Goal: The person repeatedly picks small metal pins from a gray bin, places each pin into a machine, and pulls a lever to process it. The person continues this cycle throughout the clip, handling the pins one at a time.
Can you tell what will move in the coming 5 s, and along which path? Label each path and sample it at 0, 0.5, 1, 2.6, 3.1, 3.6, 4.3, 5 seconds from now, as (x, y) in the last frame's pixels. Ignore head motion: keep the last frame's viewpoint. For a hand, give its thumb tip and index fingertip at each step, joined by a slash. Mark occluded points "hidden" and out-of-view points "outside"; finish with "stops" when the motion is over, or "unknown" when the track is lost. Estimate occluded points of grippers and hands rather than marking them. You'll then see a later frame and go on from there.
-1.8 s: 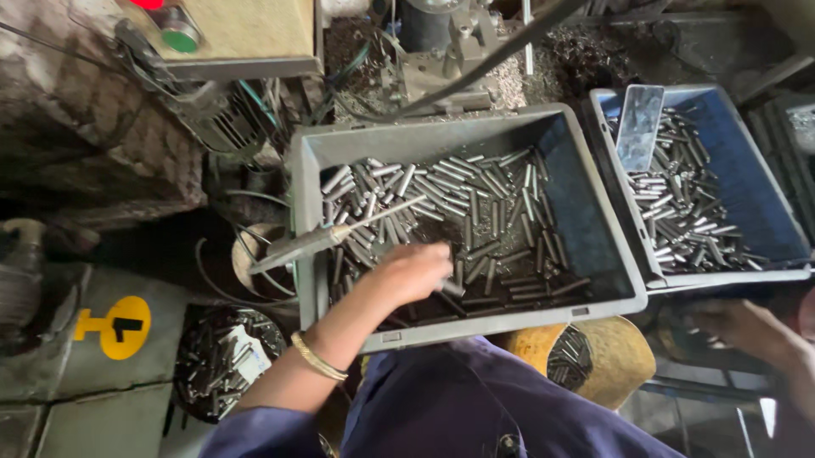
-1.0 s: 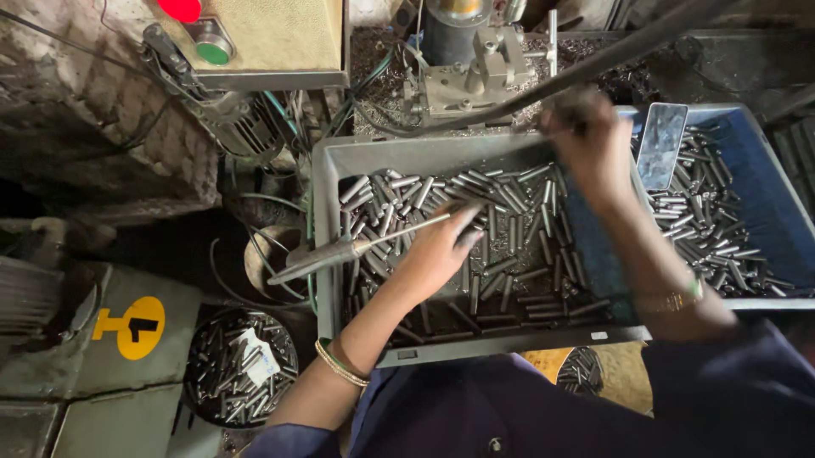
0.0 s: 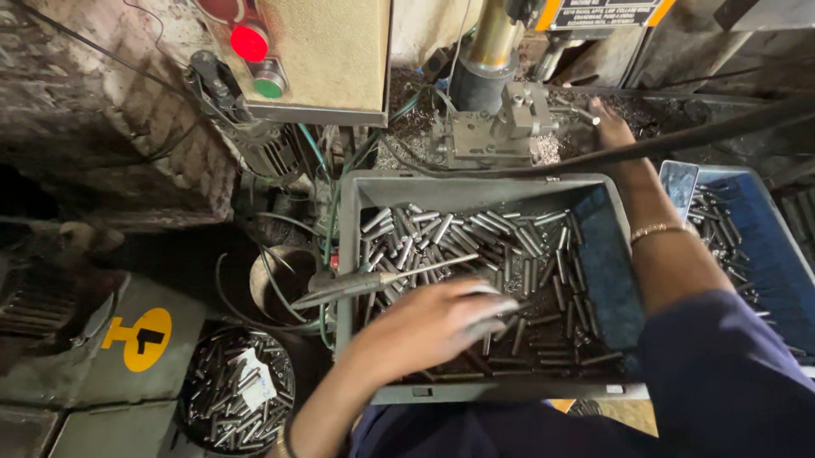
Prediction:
left hand: (498, 326)/(513, 303) (324, 125)/(311, 92) (327, 136)/(316, 115) unknown
right hand: (598, 87)/(584, 95) (629, 61)/(620, 63) (627, 77)/(663, 51) (583, 272)/(596, 240) (574, 275)/(583, 251) (577, 278)/(580, 257) (577, 238)/(574, 210) (640, 79)/(609, 102)

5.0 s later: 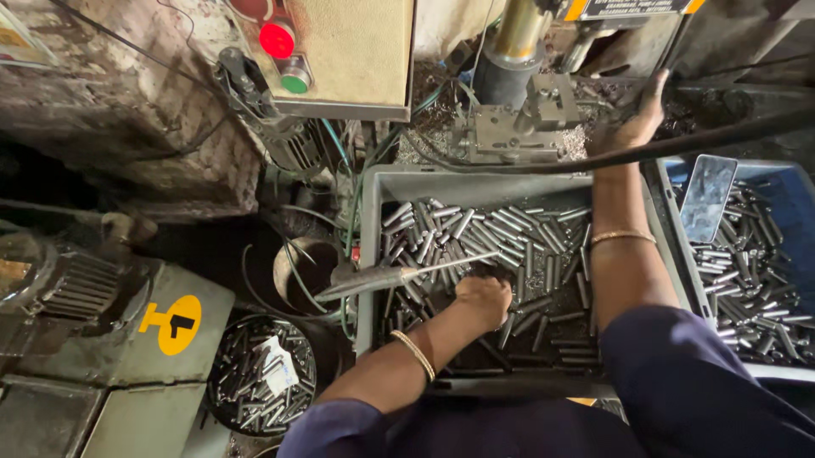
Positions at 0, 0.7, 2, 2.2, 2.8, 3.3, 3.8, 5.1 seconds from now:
steel T-bar clamp lever: (611, 106) (607, 100) (615, 99) (615, 99) (615, 99) (607, 103) (629, 91) (607, 112)
left hand: (498, 311)/(500, 294) (512, 302)/(504, 283) (520, 271)/(531, 262) (518, 268)/(530, 259) (517, 266)/(515, 241) (533, 307)/(543, 285) (362, 135)/(355, 107) (346, 137)/(342, 131)
right hand: (674, 68)/(640, 92) (660, 62)/(638, 63) (687, 337)/(689, 301) (561, 293)/(561, 251) (565, 87)/(584, 77) (612, 74)/(605, 69) (646, 55)/(630, 58) (584, 73)/(646, 53)

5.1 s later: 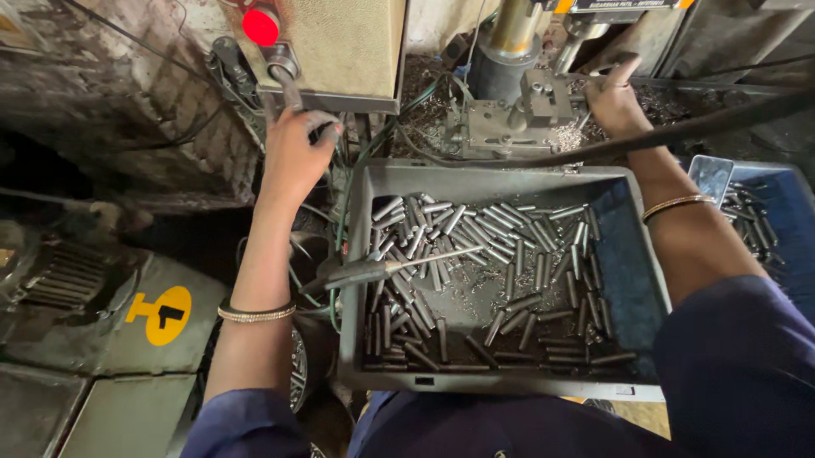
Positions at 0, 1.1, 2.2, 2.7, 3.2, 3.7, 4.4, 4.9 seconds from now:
small steel pin: hidden hidden (471, 239) (496, 232) (510, 240) (510, 238) (498, 243) (479, 244)
steel T-bar clamp lever: (586, 112) (586, 112) (586, 112) (602, 98) hidden hidden (601, 92) (601, 92)
left hand: (337, 129)/(333, 123) (450, 269)/(448, 269) (482, 239)/(477, 239) (483, 235)/(493, 221) (504, 242)/(512, 233) (503, 241)/(512, 232) (490, 246)/(498, 234) (464, 233)/(473, 234)
right hand: (582, 70)/(645, 50) (618, 274)/(624, 263) (620, 278)/(619, 265) (610, 108)/(614, 82) (673, 61)/(637, 61) (651, 70)/(628, 82) (555, 83)/(563, 79) (701, 281)/(701, 279)

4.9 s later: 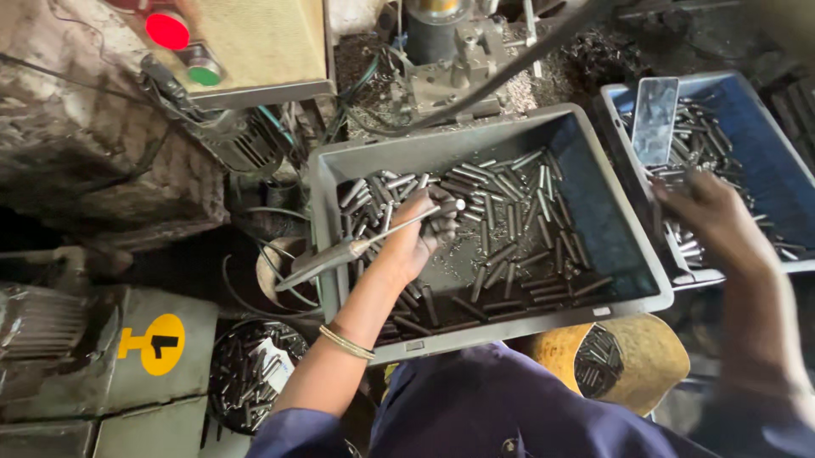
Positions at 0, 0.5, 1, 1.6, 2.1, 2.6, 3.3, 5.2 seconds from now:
steel T-bar clamp lever: (531, 38) (531, 38) (531, 38) (531, 38) (556, 30) hidden hidden (523, 57)
left hand: (433, 199)/(441, 198) (441, 197)/(452, 206) (463, 207)/(461, 186) (484, 228)/(482, 194) (471, 301)/(485, 277) (274, 101)/(258, 74) (295, 120)/(288, 113) unknown
right hand: (663, 195)/(663, 194) (614, 235)/(611, 211) (517, 72)/(511, 61) (493, 40)/(498, 32) outside/(547, 3) outside (510, 12)/outside (561, 201)/(565, 173)

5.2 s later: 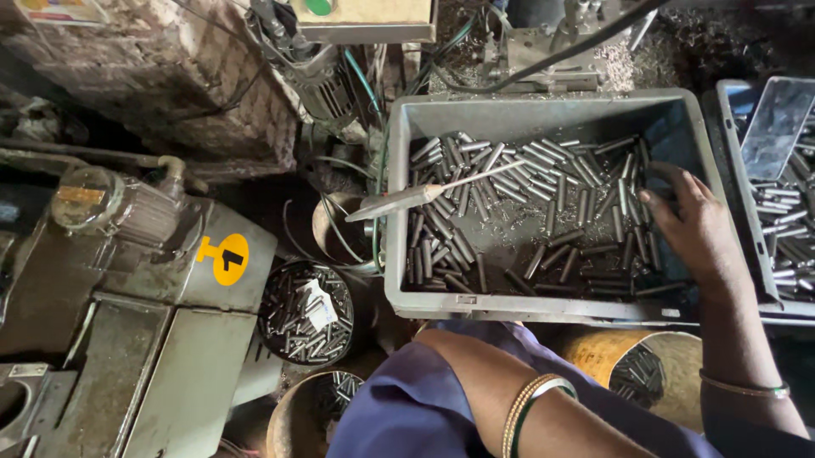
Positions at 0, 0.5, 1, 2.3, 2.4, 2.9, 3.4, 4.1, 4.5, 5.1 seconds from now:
small steel pin: hidden hidden hidden hidden hidden hidden (548, 239) (549, 223) hidden hidden
steel T-bar clamp lever: (643, 27) (643, 27) hidden outside outside outside outside outside outside outside
right hand: (645, 197)/(657, 167) (646, 199)/(656, 169) (657, 172)/(669, 131) outside outside (610, 1)/outside (788, 271)/(777, 263) (559, 238)/(549, 201) (622, 28)/outside outside

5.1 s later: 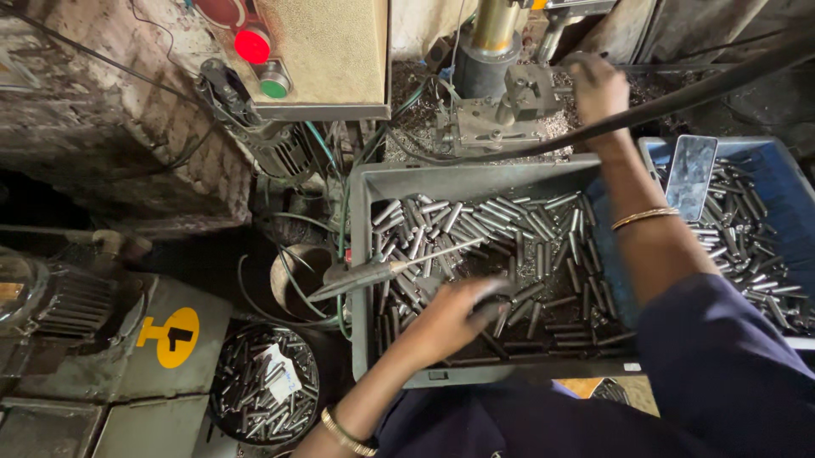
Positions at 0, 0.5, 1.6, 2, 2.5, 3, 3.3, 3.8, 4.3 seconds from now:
steel T-bar clamp lever: (579, 76) (618, 78) (595, 79) (588, 89) (580, 102) stops
left hand: (505, 310)/(514, 283) (340, 151)/(337, 128) (338, 141)/(331, 123) (337, 149)/(332, 138) (325, 146)/(320, 135) (426, 301)/(434, 281) (481, 313)/(475, 301) (477, 236)/(486, 209) (498, 250)/(487, 208)
right hand: (573, 66)/(567, 58) (605, 60)/(604, 52) (612, 55)/(595, 62) (566, 53)/(587, 49) (549, 74)/(570, 42) (598, 220)/(605, 183) (597, 238)/(599, 215) (595, 237)/(597, 223) (599, 238)/(599, 224)

